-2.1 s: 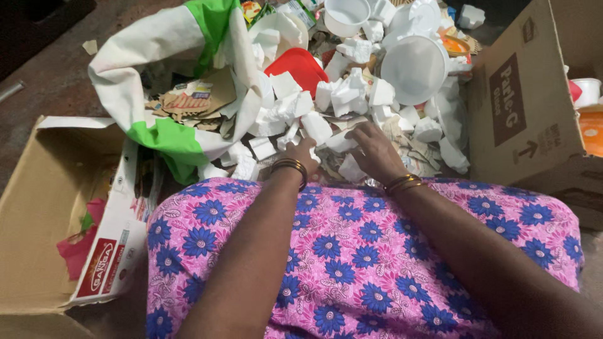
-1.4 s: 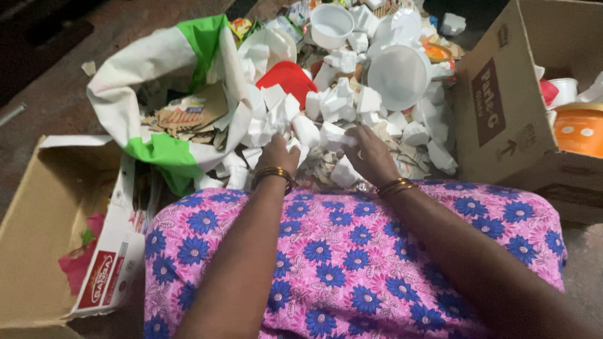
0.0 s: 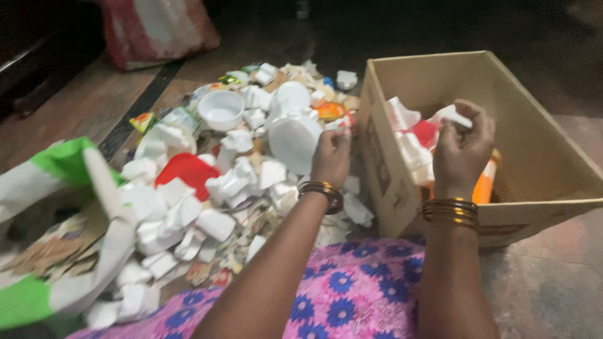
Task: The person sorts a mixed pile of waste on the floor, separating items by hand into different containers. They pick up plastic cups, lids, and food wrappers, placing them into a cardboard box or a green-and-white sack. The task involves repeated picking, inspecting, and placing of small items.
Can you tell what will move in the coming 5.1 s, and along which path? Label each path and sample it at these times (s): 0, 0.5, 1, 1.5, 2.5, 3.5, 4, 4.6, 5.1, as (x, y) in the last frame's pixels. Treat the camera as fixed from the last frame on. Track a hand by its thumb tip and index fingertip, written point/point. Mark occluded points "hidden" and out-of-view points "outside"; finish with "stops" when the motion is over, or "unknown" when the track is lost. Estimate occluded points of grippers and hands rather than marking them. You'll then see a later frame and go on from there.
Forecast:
white foam block: (216, 224) (216, 224) (216, 224) (209, 215) (221, 215) (467, 134) hidden hidden hidden
small white foam piece: (190, 243) (194, 233) (197, 224) (195, 225) (189, 229) hidden hidden hidden hidden
white foam chunk: (255, 248) (255, 248) (255, 248) (255, 248) (255, 248) (255, 248) (255, 248) (219, 200) (241, 233)
left hand: (347, 133)/(341, 136) (207, 211)/(200, 207) (210, 226)/(203, 221) (197, 226)/(196, 221) (202, 229)/(191, 226) (395, 155)/(383, 137) (217, 249)/(207, 236) (246, 257)/(217, 232) (251, 249)/(221, 228)
right hand: (448, 122)/(456, 103) (268, 206)/(262, 202) (255, 220)/(250, 216) (228, 222)/(225, 196) (233, 216)/(234, 193) (453, 135)/(477, 118) (268, 226)/(256, 201) (257, 205)/(263, 179) (277, 231)/(271, 221)

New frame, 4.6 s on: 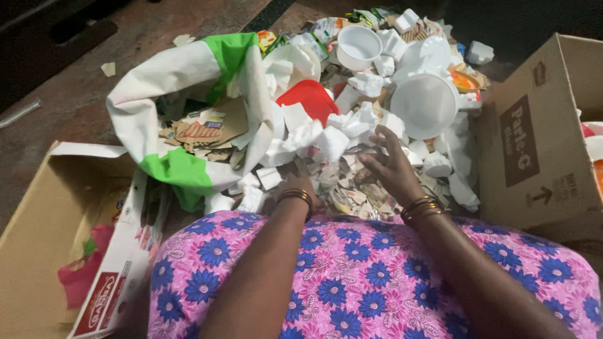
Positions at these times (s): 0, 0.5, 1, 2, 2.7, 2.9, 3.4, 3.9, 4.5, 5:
white foam chunk: (331, 143) (327, 183) (331, 176) (285, 175) stops
handful of torn cardboard scraps: hidden hidden hidden (354, 181) (362, 173) (363, 173) (369, 173) (376, 148) (221, 107) (197, 117)
small bunch of paper scraps: hidden hidden hidden (324, 180) (323, 176) (324, 177) (316, 170) (296, 141) (195, 121) hidden
left hand: (324, 207)/(298, 175) (331, 201)/(304, 172) (323, 182)/(330, 162) (330, 211)/(313, 182) (324, 194)/(323, 182) (330, 188)/(323, 190) (317, 175)/(316, 173) (301, 143)/(298, 138) (206, 132)/(191, 112) (327, 173)/(327, 171)
right hand: (363, 160)/(372, 136) (357, 193)/(353, 181) (367, 176)/(368, 174) (356, 188)/(357, 187) (367, 175)/(366, 170) (366, 176)/(366, 171) (372, 176)/(372, 169) (377, 153)/(373, 157) (233, 110)/(236, 92) (400, 175)/(400, 165)

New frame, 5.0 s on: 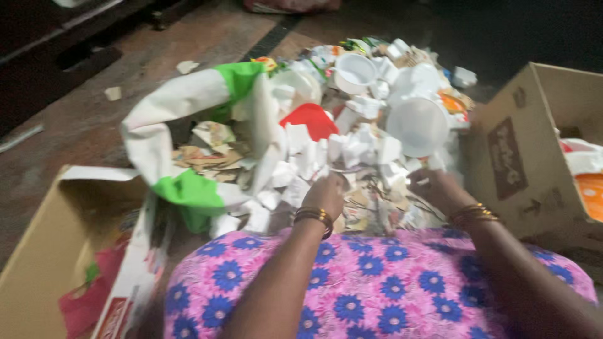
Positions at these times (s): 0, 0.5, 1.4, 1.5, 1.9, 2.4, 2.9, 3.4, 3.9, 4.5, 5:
small bunch of cardboard scraps: hidden hidden hidden hidden hidden (333, 196) (340, 187) (338, 187) (332, 176) (319, 140) (227, 135)
handful of brown cardboard scraps: hidden hidden hidden hidden hidden (371, 184) (373, 190) (360, 193) (368, 179) (362, 145) (250, 134)
left hand: (339, 186)/(339, 184) (358, 271)/(352, 270) (357, 262)/(353, 258) (359, 264)/(354, 260) (386, 252)/(385, 242) (340, 215)/(325, 194) (335, 204)/(334, 184) (330, 190)/(333, 183) (330, 178)/(329, 176) (315, 142)/(312, 136) (229, 145)/(187, 115)
right hand: (409, 189)/(408, 179) (416, 219)/(428, 215) (387, 220)/(393, 220) (384, 231)/(394, 228) (368, 231)/(377, 221) (382, 193)/(389, 186) (377, 199)/(378, 186) (363, 204)/(360, 198) (378, 184)/(378, 175) (367, 152)/(367, 148) (247, 130)/(250, 118)

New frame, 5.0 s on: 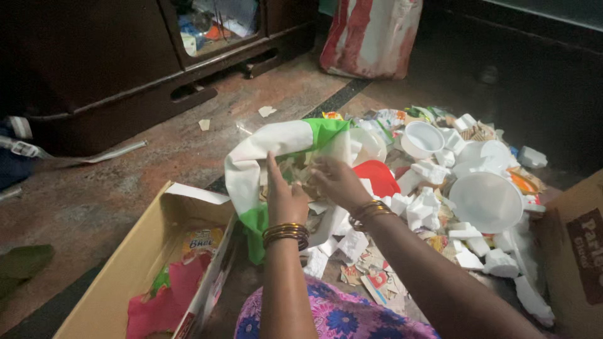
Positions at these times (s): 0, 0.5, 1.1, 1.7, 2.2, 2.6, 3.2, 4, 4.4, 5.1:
handful of brown cardboard scraps: (311, 175) (294, 172) (294, 172) (294, 172) (294, 172) (294, 172) (294, 172) (294, 172) hidden hidden
handful of newspaper scraps: hidden hidden (395, 247) (399, 245) (391, 215) (403, 238) (403, 246) (403, 235) (372, 190) (271, 164)
handful of printed paper scraps: hidden hidden (430, 234) (428, 235) (432, 227) (431, 253) (424, 264) (435, 245) (432, 239) (292, 170)
left hand: (296, 184)/(268, 154) (390, 216)/(387, 199) (390, 259)/(395, 248) (402, 248)/(400, 242) (377, 210)/(386, 208) (392, 236)/(399, 235) (394, 262)/(397, 238) (405, 235)/(395, 221) (372, 190)/(360, 187) (268, 172)/(250, 158)
right hand: (313, 173)/(316, 162) (442, 230)/(439, 224) (433, 253)/(430, 222) (435, 238)/(432, 227) (445, 226)/(442, 224) (434, 255)/(430, 256) (430, 273)/(426, 271) (437, 248)/(436, 246) (429, 236)/(425, 229) (281, 203)/(272, 191)

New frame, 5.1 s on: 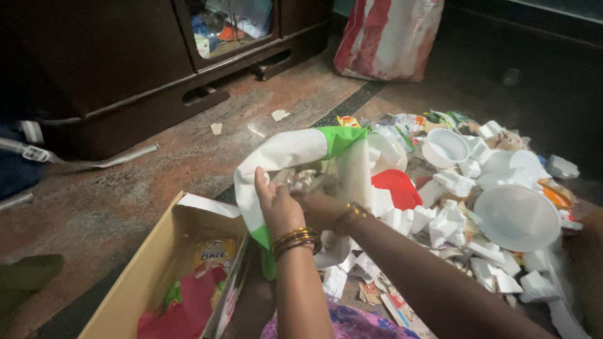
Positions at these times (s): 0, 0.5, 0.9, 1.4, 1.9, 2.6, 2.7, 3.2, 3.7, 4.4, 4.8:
handful of newspaper scraps: (285, 179) (291, 176) (300, 182) stops
handful of printed paper scraps: (305, 183) (311, 175) (317, 188) stops
bunch of torn paper bits: hidden hidden hidden hidden hidden hidden hidden (398, 273) (406, 257) (406, 255) (413, 262)
bunch of pale paper scraps: hidden hidden hidden hidden hidden hidden hidden (419, 280) (443, 260) (443, 264) (440, 276)
left hand: (282, 187)/(261, 170) (286, 182)/(280, 168) (402, 222)/(401, 210) (389, 306)/(381, 295) outside (402, 315)/(383, 262) (394, 292)/(390, 262) (396, 274)/(390, 262) (403, 249)/(387, 232) (403, 261)/(387, 240) (410, 283)/(416, 259)
right hand: (294, 218)/(284, 205) (324, 187)/(310, 176) (475, 250)/(465, 239) (490, 306)/(498, 303) (431, 302)/(431, 297) (424, 332)/(435, 276) (416, 329)/(433, 278) (414, 294)/(424, 292) (444, 260)/(446, 247) (450, 278)/(451, 263) (446, 286)/(442, 268)

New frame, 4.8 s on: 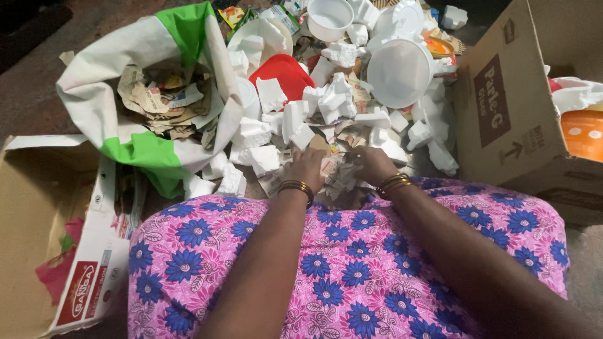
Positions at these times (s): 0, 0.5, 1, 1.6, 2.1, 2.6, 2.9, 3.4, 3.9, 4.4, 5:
bunch of torn paper bits: (321, 157) (321, 152) (319, 154) (321, 157) (325, 155) (325, 153) (321, 149) (305, 115) (168, 89) (157, 104) (157, 104)
bunch of pale paper scraps: (351, 164) (352, 168) (351, 166) (351, 164) (350, 163) (350, 158) (352, 156) (356, 138) (219, 76) (172, 124) (172, 124)
left hand: (320, 177)/(324, 153) (321, 169)/(324, 162) (320, 180)/(317, 163) (322, 177)/(312, 138) (321, 168)/(318, 152) (316, 153)/(316, 148) (316, 146)/(315, 142) (307, 126)/(301, 113) (175, 85)/(171, 79) (222, 92)/(215, 83) (297, 181)/(290, 173)
right hand: (356, 171)/(352, 156) (360, 182)/(361, 173) (354, 169)/(361, 164) (354, 170)/(355, 158) (354, 167)/(354, 158) (355, 160)/(358, 149) (358, 157)/(362, 148) (360, 143)/(353, 133) (228, 71)/(229, 63) (329, 114)/(326, 110) (350, 168)/(349, 163)

